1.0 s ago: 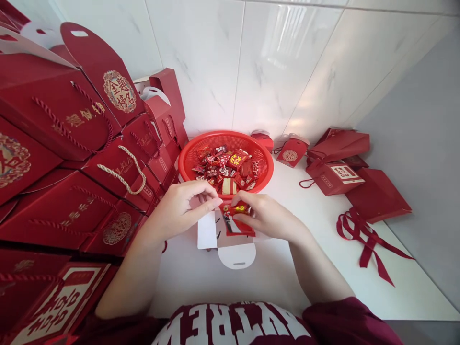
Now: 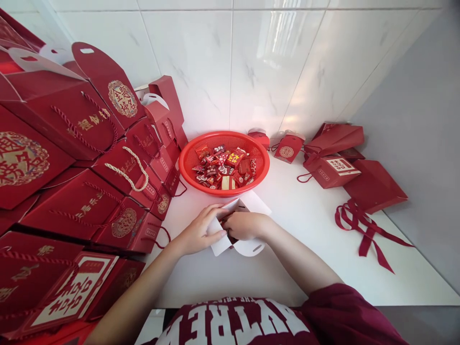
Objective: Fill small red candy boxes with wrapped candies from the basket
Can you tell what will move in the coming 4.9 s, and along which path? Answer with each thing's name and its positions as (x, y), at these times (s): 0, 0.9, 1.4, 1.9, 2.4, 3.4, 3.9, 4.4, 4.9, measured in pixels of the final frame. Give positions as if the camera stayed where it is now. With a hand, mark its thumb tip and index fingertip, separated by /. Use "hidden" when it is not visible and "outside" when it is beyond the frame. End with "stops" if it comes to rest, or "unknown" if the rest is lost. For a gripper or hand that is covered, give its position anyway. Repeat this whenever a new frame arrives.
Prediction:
small red and white patterned candy: hidden hidden hidden (236, 178) (241, 185) (227, 225) stops
cream and red striped candy pack: (229, 183) (229, 183) (229, 183) (229, 183) (229, 183) (229, 183) (229, 183) (220, 176) (210, 168)
left hand: (225, 232)/(230, 213) (223, 225)/(227, 218) (223, 225)/(228, 216) (221, 222)/(226, 214) (221, 219)/(227, 211) (223, 225)/(229, 214) stops
right hand: (229, 233)/(230, 237) (240, 170)/(242, 168) (237, 177)/(243, 177) (235, 182)/(234, 181) (240, 185)/(237, 185) (246, 209)/(244, 215) (226, 191)/(223, 195) unknown

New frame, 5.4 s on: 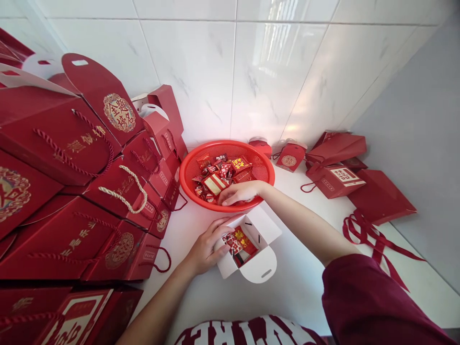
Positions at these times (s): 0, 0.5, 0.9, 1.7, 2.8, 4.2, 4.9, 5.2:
shiny red foil-wrapped candy: (227, 198) (246, 195) (249, 205) (243, 213) (248, 195) (245, 195) (248, 241) (243, 248)
left hand: (229, 246)/(234, 231) (231, 245)/(235, 232) (231, 218)/(229, 199) (242, 219)/(242, 202) (237, 201)/(234, 212) (235, 203)/(237, 210) (234, 208)/(232, 213) (227, 220)/(224, 222)
right hand: (224, 205)/(220, 208) (245, 200)/(245, 198) (246, 210)/(249, 215) (250, 205)/(247, 226) (261, 190)/(259, 211) (248, 207)/(246, 188) (251, 230)/(259, 231) (274, 229)/(276, 237)

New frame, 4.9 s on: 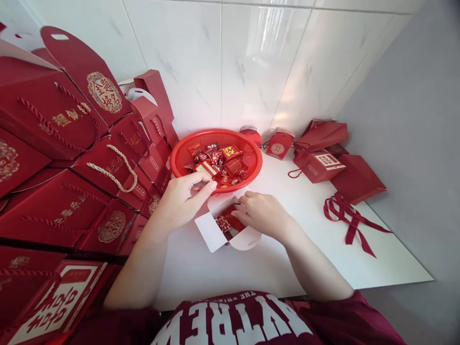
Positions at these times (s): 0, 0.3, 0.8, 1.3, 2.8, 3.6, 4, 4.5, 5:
small red gift box with white flaps and tan cord handles: (229, 223) (229, 223) (230, 229) (224, 242) (219, 229) stops
left hand: (216, 183)/(215, 190) (212, 198)/(209, 201) (210, 238)/(212, 219) (208, 244)/(220, 231) (214, 233)/(200, 212) (213, 232)/(205, 213) (213, 231)/(211, 215) stops
right hand: (235, 208)/(243, 209) (255, 205)/(257, 213) (256, 236)/(250, 221) (239, 232)/(236, 214) (235, 238)/(239, 204) (236, 255)/(234, 218) (236, 251)/(231, 228) (234, 251)/(228, 227) (234, 251)/(228, 220)

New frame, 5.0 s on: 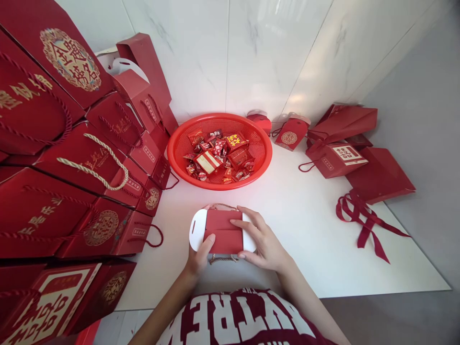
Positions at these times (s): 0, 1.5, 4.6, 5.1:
left hand: (213, 230)/(214, 214) (216, 219)/(225, 208) unknown
right hand: (237, 258)/(232, 222) (236, 227)/(239, 201) (242, 223)/(236, 211) (267, 212)/(258, 206)

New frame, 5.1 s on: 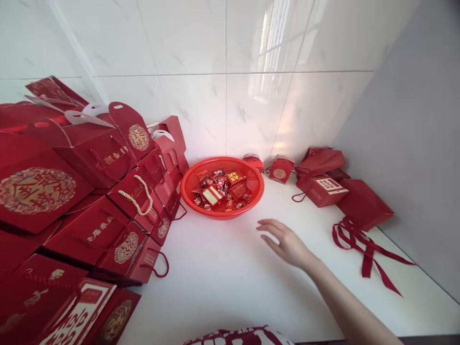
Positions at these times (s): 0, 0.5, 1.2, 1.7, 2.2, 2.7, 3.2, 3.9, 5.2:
red gift box with white double-happiness label: (323, 190) (321, 187) (273, 206) (243, 253) (233, 282) (231, 272) (234, 252) (232, 247) (235, 248)
dark red ribbon: hidden hidden (273, 186) (273, 186) (260, 228) (293, 236) (336, 250) (391, 234) (381, 266)
right hand: (264, 234)/(257, 229) (317, 179)/(329, 173) (294, 205)/(293, 199) (275, 261)/(260, 237) (257, 266)/(246, 256) (327, 217)/(331, 217) (387, 222)/(370, 222) (397, 223)/(392, 235) (256, 242)/(257, 241)

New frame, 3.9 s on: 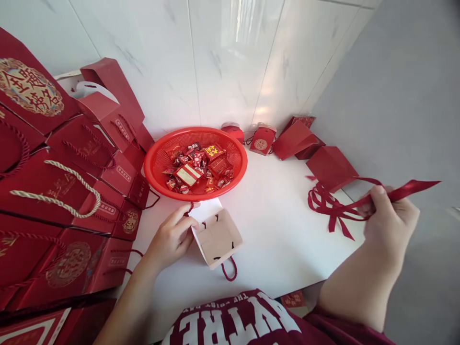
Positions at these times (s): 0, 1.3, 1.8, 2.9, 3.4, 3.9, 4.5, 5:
red gift box with white double-happiness label: (216, 235) (220, 236) (214, 237) (218, 232) (228, 245) (225, 233) (220, 225) (220, 230)
dark red ribbon: (363, 199) (344, 225) stops
left hand: (188, 229)/(198, 230) (195, 240)/(210, 243) (193, 242)/(196, 257) (218, 257)/(209, 247) (230, 272)/(219, 253) (225, 260)/(210, 211) (219, 250)/(211, 210) (218, 257)/(213, 214)
right hand: (371, 190)/(364, 201) (241, 226)/(242, 224) (239, 235)/(227, 246) (233, 252)/(237, 254) (230, 235)/(220, 216) (235, 202)/(223, 214) (214, 164)/(214, 169) (167, 181)/(169, 176)

